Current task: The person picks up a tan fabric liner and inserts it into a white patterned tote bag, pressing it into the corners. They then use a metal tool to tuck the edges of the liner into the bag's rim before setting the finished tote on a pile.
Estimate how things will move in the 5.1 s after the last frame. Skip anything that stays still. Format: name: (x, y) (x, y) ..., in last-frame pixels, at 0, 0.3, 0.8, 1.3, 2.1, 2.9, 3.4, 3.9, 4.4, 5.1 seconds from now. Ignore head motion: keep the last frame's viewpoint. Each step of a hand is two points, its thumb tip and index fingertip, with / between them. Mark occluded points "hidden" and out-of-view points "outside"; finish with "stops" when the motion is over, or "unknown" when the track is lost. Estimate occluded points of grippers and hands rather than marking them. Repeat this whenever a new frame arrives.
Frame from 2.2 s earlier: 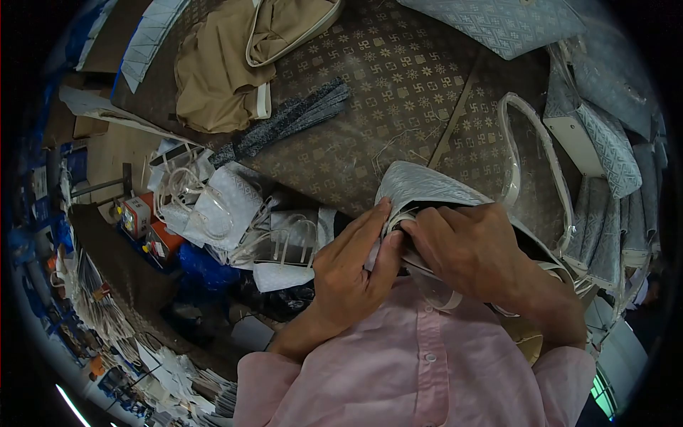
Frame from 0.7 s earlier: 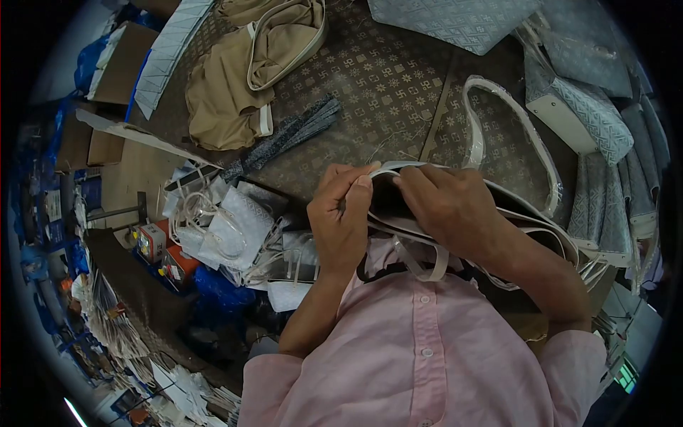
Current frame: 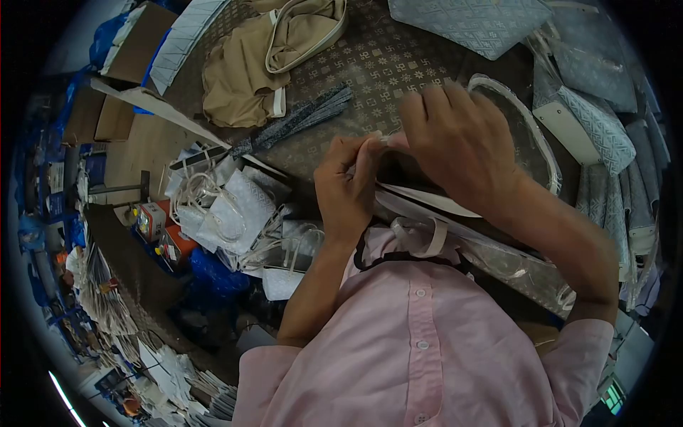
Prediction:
white patterned tote bag: (470, 230) (470, 227) (451, 179) (461, 138) (473, 183) (495, 172) (492, 126) (496, 107) (486, 102) (489, 107)
tan fabric liner: (464, 206) (469, 202) (455, 172) (464, 133) (481, 175) (504, 167) (494, 128) (491, 113) (476, 104) (478, 110)
left hand: (373, 144)/(376, 138) (386, 165)/(364, 142) (369, 87)/(371, 74) (388, 81)/(381, 84) (375, 78)/(385, 74) (416, 55)/(440, 63) (424, 153)/(427, 140) (554, 54)/(553, 60) (533, 52)/(539, 62) (530, 52)/(538, 67)
right hand: (410, 134)/(418, 126) (393, 150)/(391, 141) (392, 65)/(393, 69) (407, 62)/(393, 57) (404, 75)/(386, 63) (553, 249)/(548, 218) (561, 75)/(545, 75) (542, 68)/(563, 78) (520, 73)/(539, 84) (522, 78)/(526, 88)

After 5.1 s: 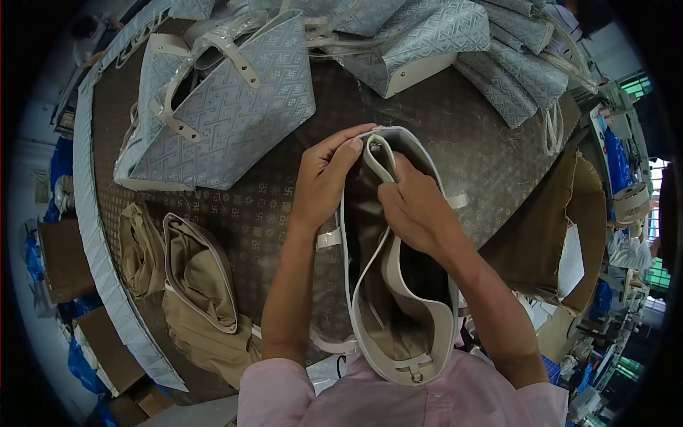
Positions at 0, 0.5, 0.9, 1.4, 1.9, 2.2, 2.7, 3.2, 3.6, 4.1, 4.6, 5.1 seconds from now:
white patterned tote bag: (400, 262) (402, 263) (405, 263) (407, 268) (407, 271) (408, 271) (409, 274) (412, 270) (422, 263) (411, 268) (400, 257) (434, 284)
tan fabric liner: (397, 275) (399, 279) (400, 279) (404, 280) (402, 287) (403, 287) (412, 283) (413, 274) (423, 266) (411, 272) (400, 259) (433, 283)
left hand: (357, 139)/(375, 131) (361, 137)/(376, 133) (374, 142)/(381, 136) (370, 138)/(379, 137) (377, 140)/(384, 135) (390, 140)/(390, 140) (400, 139)/(397, 132) (394, 142)/(378, 134) (409, 129)/(398, 125) (386, 134)/(393, 133) (387, 232)/(353, 205) (405, 377)/(385, 355)
right hand: (385, 183)/(390, 167) (389, 181)/(395, 180) (389, 180)/(396, 177) (392, 178)/(400, 165) (409, 152)/(420, 161) (413, 148)/(420, 152) (410, 130)/(420, 122) (423, 131)/(416, 128) (419, 128)/(411, 122) (401, 134)/(396, 130) (389, 133)/(390, 116) (431, 152)/(441, 142)

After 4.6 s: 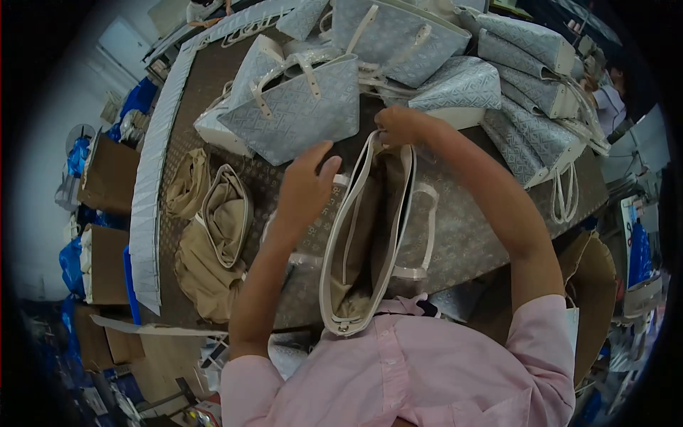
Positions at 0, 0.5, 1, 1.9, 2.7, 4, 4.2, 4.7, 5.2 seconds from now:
white patterned tote bag: (369, 233) (380, 247) (375, 248) (368, 233) (361, 233) (368, 232) (368, 230) (354, 239) (345, 242)
tan fabric liner: (369, 235) (380, 245) (370, 235) (366, 215) (360, 212) (365, 214) (365, 212) (348, 224) (336, 230)
left hand: (339, 163)/(330, 151) (331, 322)/(324, 296) (286, 290)/(290, 268) (303, 230)/(311, 206) (312, 229)/(323, 201) (396, 179)/(375, 184) (390, 180)/(370, 184) (281, 232)/(282, 223) (261, 249)/(271, 245)
right hand: (381, 140)/(387, 131) (404, 155)/(417, 154) (436, 175)/(444, 184) (431, 177)/(412, 171) (433, 174)/(408, 167) (412, 171)/(406, 173) (408, 178)/(402, 179) (407, 175)/(404, 168) (405, 172)/(404, 165)

